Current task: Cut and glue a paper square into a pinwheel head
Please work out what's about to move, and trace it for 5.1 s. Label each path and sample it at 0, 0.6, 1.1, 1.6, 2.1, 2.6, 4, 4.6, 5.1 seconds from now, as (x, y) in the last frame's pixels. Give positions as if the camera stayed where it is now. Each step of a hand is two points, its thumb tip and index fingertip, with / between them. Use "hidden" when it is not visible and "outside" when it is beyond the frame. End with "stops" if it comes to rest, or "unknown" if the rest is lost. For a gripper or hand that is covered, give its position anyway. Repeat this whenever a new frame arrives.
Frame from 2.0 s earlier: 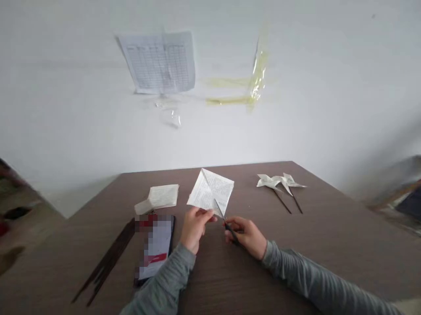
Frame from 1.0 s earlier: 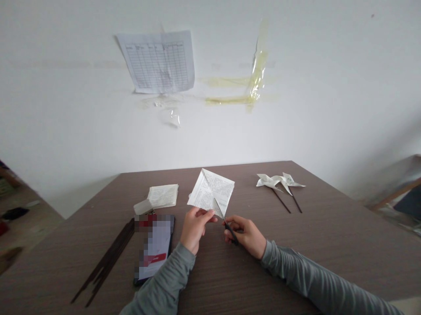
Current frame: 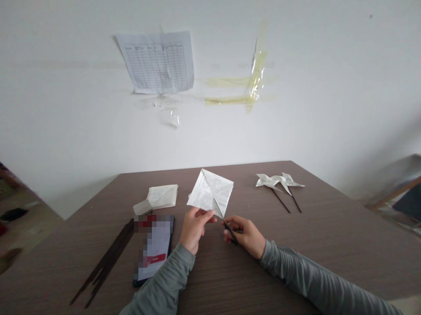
printed paper square: (210, 192) (211, 192) (211, 192) (211, 194) (211, 193) (207, 193) (223, 200) stops
black-handled scissors: (226, 225) (225, 224) (225, 223) (226, 223) (224, 223) (230, 219) (242, 207) stops
left hand: (219, 210)/(208, 214) (219, 209)/(208, 213) (220, 210)/(209, 213) (218, 210)/(209, 214) (216, 208)/(207, 210) (208, 203)/(201, 206) (219, 213)/(213, 214) (226, 218)/(222, 217) (228, 218)/(222, 217)
right hand: (216, 232)/(221, 227) (215, 233)/(221, 227) (217, 232)/(221, 227) (215, 232)/(222, 227) (216, 235)/(221, 228) (225, 228)/(226, 221) (233, 210)/(239, 205) (232, 208)/(240, 204) (229, 209)/(237, 205)

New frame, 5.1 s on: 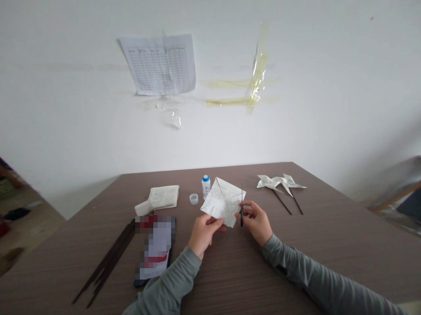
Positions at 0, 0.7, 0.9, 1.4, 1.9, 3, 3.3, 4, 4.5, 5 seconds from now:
printed paper square: (224, 202) (211, 195) (208, 192) (203, 190) (203, 189) stops
black-handled scissors: (242, 211) (239, 216) (238, 217) (230, 223) (229, 226) stops
left hand: (229, 220)/(224, 219) (220, 211)/(210, 217) (217, 208)/(208, 215) (212, 206)/(206, 211) (211, 206)/(205, 211) (211, 204)/(204, 210) stops
right hand: (231, 210)/(239, 207) (231, 215)/(232, 210) (230, 217)/(229, 211) (223, 230)/(223, 226) (221, 234)/(221, 229) (220, 238)/(222, 234) stops

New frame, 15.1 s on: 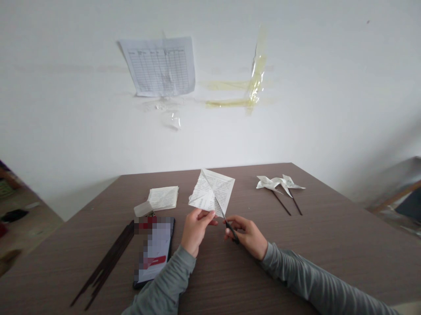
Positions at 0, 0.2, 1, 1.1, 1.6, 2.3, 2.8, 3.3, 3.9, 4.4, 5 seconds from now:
printed paper square: (212, 192) (212, 192) (212, 192) (212, 192) (213, 193) (213, 193) (214, 194) (213, 194) (207, 197) (219, 216) (222, 223)
black-handled scissors: (227, 223) (227, 223) (227, 223) (227, 223) (227, 223) (227, 223) (227, 223) (228, 224) (231, 227) (238, 216) (239, 218)
left hand: (220, 210)/(212, 215) (220, 210)/(212, 215) (220, 210)/(212, 215) (220, 210)/(212, 216) (221, 211)/(214, 215) (220, 211)/(213, 215) (219, 211)/(211, 217) (218, 210)/(210, 215) (213, 211)/(207, 217) (222, 224)/(217, 229) (207, 233)/(212, 226)
right hand: (218, 229)/(221, 226) (217, 230)/(222, 227) (217, 230)/(221, 227) (217, 230)/(221, 227) (218, 229)/(221, 227) (218, 231)/(222, 227) (218, 233)/(223, 227) (219, 233)/(224, 228) (225, 237)/(228, 234) (232, 222)/(234, 220) (231, 220)/(231, 212)

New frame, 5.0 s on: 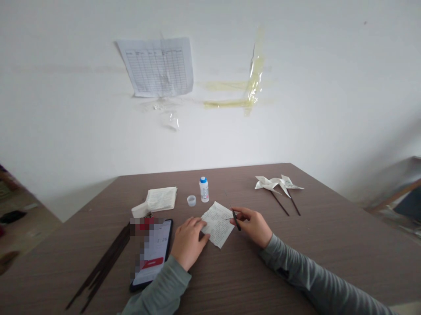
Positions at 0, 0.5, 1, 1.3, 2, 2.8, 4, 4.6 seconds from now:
black-handled scissors: (236, 219) (227, 222) (226, 222) (224, 221) (218, 223) (186, 218) (183, 205) (180, 205)
left hand: (203, 234)/(208, 227) (210, 235)/(216, 230) (211, 236)/(215, 232) (211, 235)/(215, 231) (210, 236)/(216, 237) (174, 224)/(179, 229) (176, 210)/(179, 215) (206, 228)/(215, 222)
right hand: (227, 220)/(227, 212) (227, 225)/(230, 225) (240, 227)/(229, 225) (238, 228)/(231, 230) (230, 232)/(221, 223) (231, 233)/(222, 225) (230, 233)/(221, 226) (226, 230)/(217, 222)

